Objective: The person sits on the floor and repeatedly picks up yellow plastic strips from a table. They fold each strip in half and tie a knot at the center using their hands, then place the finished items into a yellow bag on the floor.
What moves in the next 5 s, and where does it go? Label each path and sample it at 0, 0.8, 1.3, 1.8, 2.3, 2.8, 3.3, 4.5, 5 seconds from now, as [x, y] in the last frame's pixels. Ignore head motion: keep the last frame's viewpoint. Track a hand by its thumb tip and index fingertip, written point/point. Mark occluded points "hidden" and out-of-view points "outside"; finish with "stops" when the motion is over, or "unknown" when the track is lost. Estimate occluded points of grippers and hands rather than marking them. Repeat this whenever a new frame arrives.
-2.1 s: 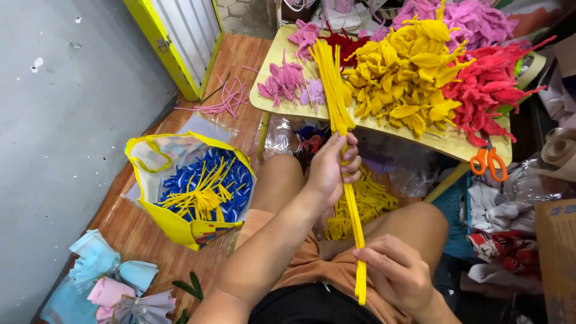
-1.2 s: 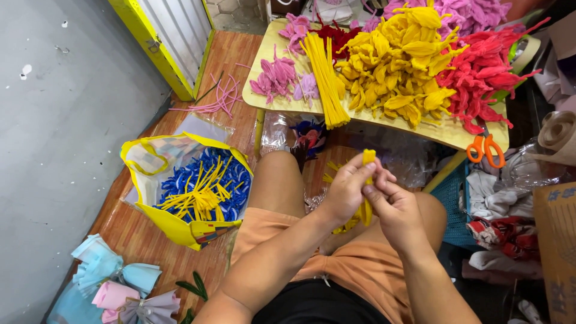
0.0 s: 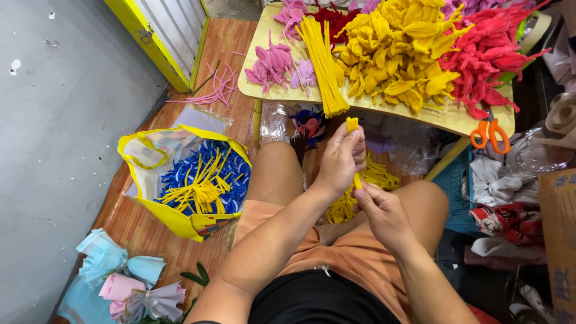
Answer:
bunch of yellow strips: [356, 165] [351, 167] [366, 183] [371, 185] [367, 178] [374, 169] [368, 172] [368, 170] [369, 166]
left hand: [358, 131]/[363, 139] [352, 132]/[351, 136] [374, 153]/[375, 157] [375, 154]/[380, 158] [374, 152]/[381, 159] [377, 160]/[395, 161] [366, 148]/[377, 158] [372, 139]/[376, 151] [368, 136]/[373, 147]
right hand: [357, 190]/[350, 180] [373, 189]/[360, 177] [383, 181]/[360, 183] [371, 187]/[362, 182] [370, 191]/[365, 185] [369, 181]/[370, 196] [365, 178]/[365, 187] [375, 172]/[365, 179] [372, 173]/[362, 171]

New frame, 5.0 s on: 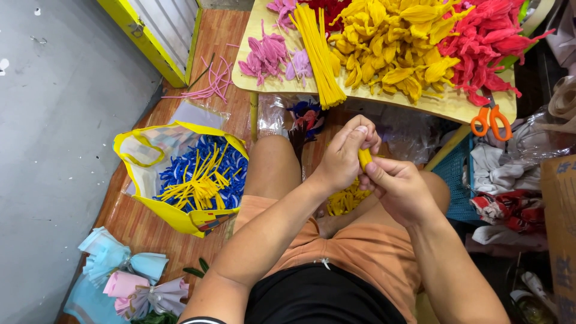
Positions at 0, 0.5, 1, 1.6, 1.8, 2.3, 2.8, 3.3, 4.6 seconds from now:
bunch of yellow strips: [364, 157] [363, 155] [360, 153] [362, 155] [360, 157] [359, 156] [359, 164] [354, 160] [331, 114]
left hand: [363, 128]/[368, 139] [360, 126]/[364, 137] [356, 121]/[360, 134] [359, 124]/[363, 136] [358, 126]/[362, 139] [353, 130]/[359, 140] [357, 139]/[362, 150] [348, 163]/[342, 164] [329, 113]/[337, 122]
right hand: [368, 165]/[358, 162] [359, 160]/[355, 157] [374, 153]/[358, 159] [367, 161]/[359, 164] [365, 164]/[359, 165] [361, 162]/[355, 153] [356, 170]/[354, 167] [358, 162]/[356, 157] [333, 31]/[332, 28]

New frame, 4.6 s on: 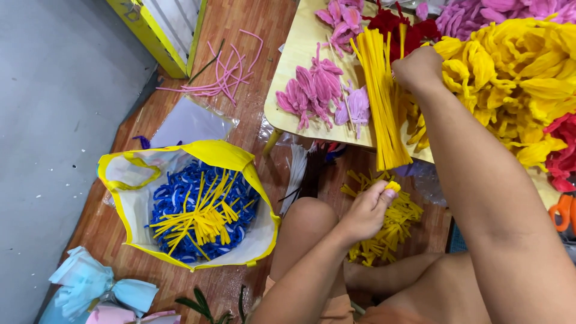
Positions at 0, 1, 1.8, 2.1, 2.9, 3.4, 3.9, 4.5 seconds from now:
bunch of yellow strips: [392, 188] outside outside outside outside outside outside [437, 288]
single yellow strip: hidden outside outside outside outside outside outside [453, 292]
left hand: [392, 190]/[396, 197] outside outside outside outside outside outside [451, 289]/[461, 279]
right hand: [403, 71]/[406, 72] outside outside outside outside outside outside [468, 319]/[481, 305]

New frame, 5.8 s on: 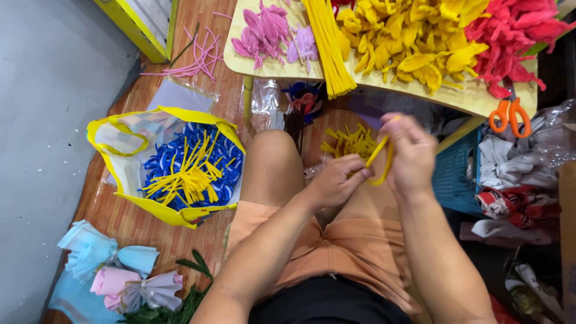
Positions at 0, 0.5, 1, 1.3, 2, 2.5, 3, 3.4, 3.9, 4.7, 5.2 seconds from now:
bunch of yellow strips: [364, 169] [383, 166] [374, 182] [367, 140] [386, 125] [388, 159] [390, 196] hidden hidden [207, 166] [202, 167]
single yellow strip: [378, 153] [415, 154] [407, 165] [382, 134] [409, 121] [434, 183] [406, 204] [412, 177] [389, 190] [201, 135] [190, 155]
left hand: [369, 168]/[369, 174] [388, 167]/[393, 174] [377, 185]/[379, 189] [363, 143]/[357, 147] [388, 125]/[370, 132] [384, 175]/[378, 173] [388, 199]/[380, 201] [386, 192]/[377, 193] [379, 188]/[370, 190] [195, 149]/[209, 145] [196, 155]/[190, 162]
right hand: [391, 119]/[384, 118] [506, 123]/[489, 116] [482, 119]/[476, 122] [380, 140]/[378, 126] [401, 121]/[397, 149] [388, 170]/[384, 187] [418, 189]/[428, 168] [393, 194]/[386, 192] [401, 182]/[389, 184] [292, 149]/[292, 130] [312, 134]/[314, 127]

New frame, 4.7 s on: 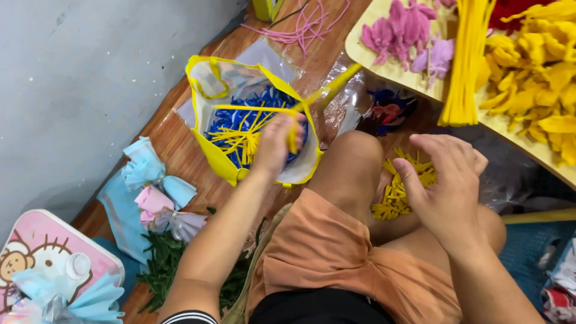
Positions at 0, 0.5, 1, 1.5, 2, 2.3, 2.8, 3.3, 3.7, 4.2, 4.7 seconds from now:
bunch of yellow strips: [293, 138] [276, 134] hidden hidden hidden hidden hidden hidden hidden hidden hidden
single yellow strip: [301, 106] [270, 118] hidden hidden hidden hidden hidden hidden hidden hidden hidden
bunch of yellow strips: hidden hidden hidden hidden hidden hidden [509, 79] [466, 115] [463, 254] [514, 252] [498, 246]
left hand: [291, 117]/[303, 118] [277, 121]/[265, 124] [448, 98]/[447, 95] [441, 112]/[442, 106] [453, 118]/[453, 103] [463, 114]/[471, 89] [467, 118]/[466, 96] [470, 80]/[480, 76] [482, 136]/[496, 148] [530, 214]/[547, 234] [523, 220]/[535, 236]
right hand: [399, 159]/[411, 142] [408, 150]/[413, 143] [474, 84]/[481, 79] [447, 87]/[460, 89] [469, 87]/[470, 90] [479, 85]/[481, 87] [504, 55]/[502, 53] [476, 181]/[476, 171] [470, 316]/[447, 290] [510, 263]/[495, 253] [491, 248]/[474, 255]

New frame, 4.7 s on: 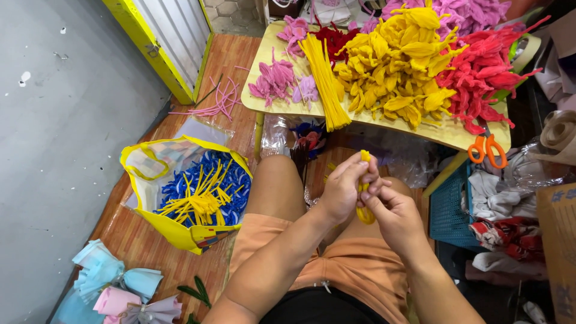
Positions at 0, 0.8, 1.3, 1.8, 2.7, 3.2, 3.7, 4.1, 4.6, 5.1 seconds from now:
bunch of yellow strips: [364, 186] [354, 176] [353, 176] [360, 191] [377, 179] [363, 180] [360, 176] [345, 167] [325, 136] [314, 129]
left hand: [368, 162]/[378, 169] [355, 142]/[355, 148] [357, 144]/[356, 147] [366, 155]/[366, 159] [380, 185]/[396, 182] [365, 162]/[372, 171] [362, 161]/[366, 166] [339, 160]/[348, 150] [319, 140]/[327, 141] [310, 134]/[321, 136]
right hand: [362, 190]/[357, 200] [359, 206]/[350, 195] [352, 207]/[346, 202] [373, 194]/[354, 196] [368, 194]/[366, 194] [364, 190]/[364, 188] [358, 190]/[359, 187] [351, 178]/[355, 169] [333, 99]/[334, 96] [336, 92]/[338, 94]

